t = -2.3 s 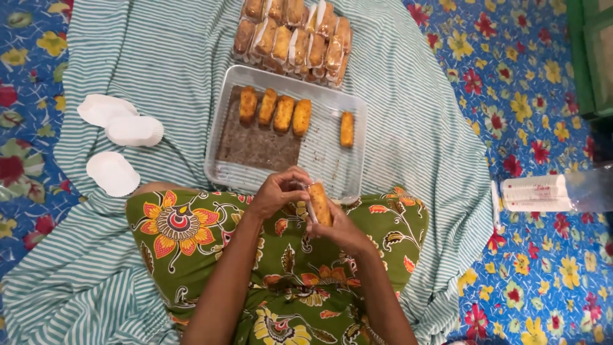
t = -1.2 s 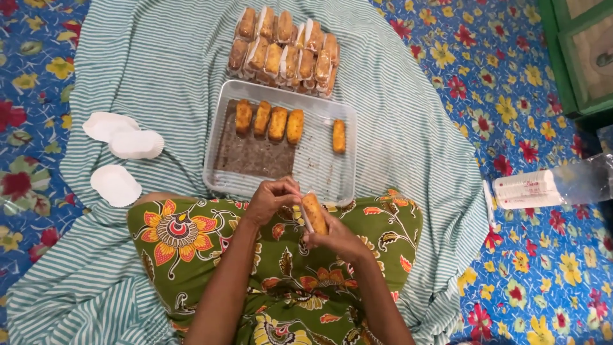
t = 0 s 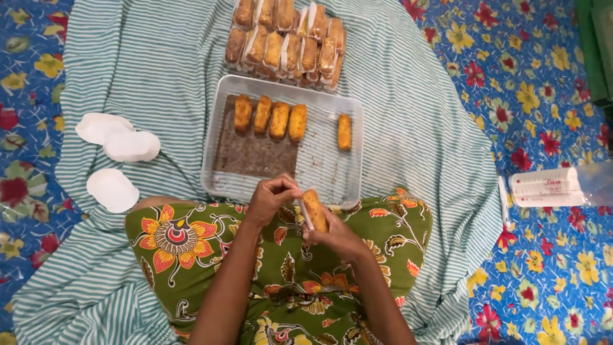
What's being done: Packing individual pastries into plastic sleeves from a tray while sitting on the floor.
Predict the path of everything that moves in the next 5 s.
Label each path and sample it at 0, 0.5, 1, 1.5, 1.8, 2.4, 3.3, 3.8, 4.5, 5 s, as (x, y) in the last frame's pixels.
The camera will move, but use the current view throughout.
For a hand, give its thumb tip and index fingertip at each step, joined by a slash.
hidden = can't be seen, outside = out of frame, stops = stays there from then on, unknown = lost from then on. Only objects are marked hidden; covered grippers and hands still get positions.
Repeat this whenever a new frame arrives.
golden pastry in clear plastic sleeve: (314, 211) (313, 219) (317, 221) (315, 220) (316, 219) (314, 214) (313, 229) (308, 236) (309, 233) (308, 227)
left hand: (302, 193)/(299, 191) (290, 180)/(288, 187) (307, 207)/(306, 200) (302, 199)/(299, 201) (292, 185)/(292, 189) (303, 194)/(301, 194) (304, 209)/(311, 193) (305, 208)/(304, 210) (307, 209)/(308, 208) (301, 192)/(302, 188)
right hand: (306, 241)/(307, 205) (308, 250)/(310, 213) (310, 250)/(314, 213) (306, 251)/(307, 214) (307, 250)/(310, 213) (308, 244)/(308, 210) (308, 263)/(302, 227) (306, 270)/(300, 225) (307, 266)/(299, 226) (308, 260)/(302, 219)

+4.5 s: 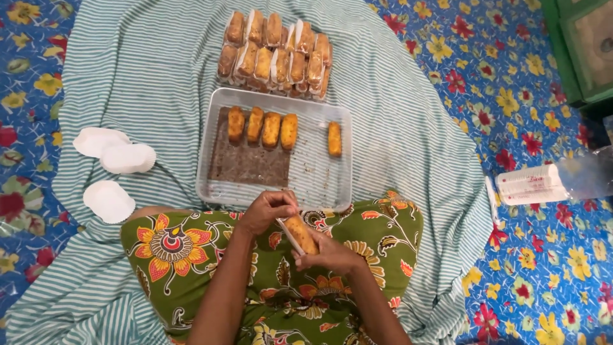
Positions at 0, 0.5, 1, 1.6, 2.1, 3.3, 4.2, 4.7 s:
left hand: (297, 211)/(298, 210) (291, 195)/(292, 192) (295, 203)/(291, 207) (295, 209)/(292, 211) (295, 209)/(299, 199) (294, 208)/(292, 212) (296, 205)/(302, 198) (294, 199)/(291, 203)

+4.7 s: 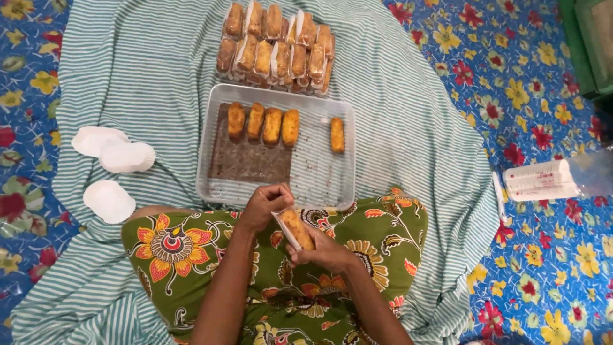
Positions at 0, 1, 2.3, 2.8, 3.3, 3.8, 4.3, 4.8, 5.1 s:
golden pastry in clear plastic sleeve: (295, 229) (297, 235) (307, 217) stops
left hand: (294, 199)/(291, 204) (295, 206)/(292, 212) (285, 185)/(284, 194) (298, 205)/(300, 197) (285, 190)/(285, 194) (299, 207)/(299, 201) (294, 197)/(292, 200) (295, 195)/(297, 182) (298, 200)/(298, 197)
right hand: (291, 260)/(283, 224) (295, 267)/(286, 233) (299, 247)/(297, 220) (302, 247)/(300, 219) (302, 253)/(300, 223) (304, 253)/(302, 223) (299, 253)/(297, 219) stops

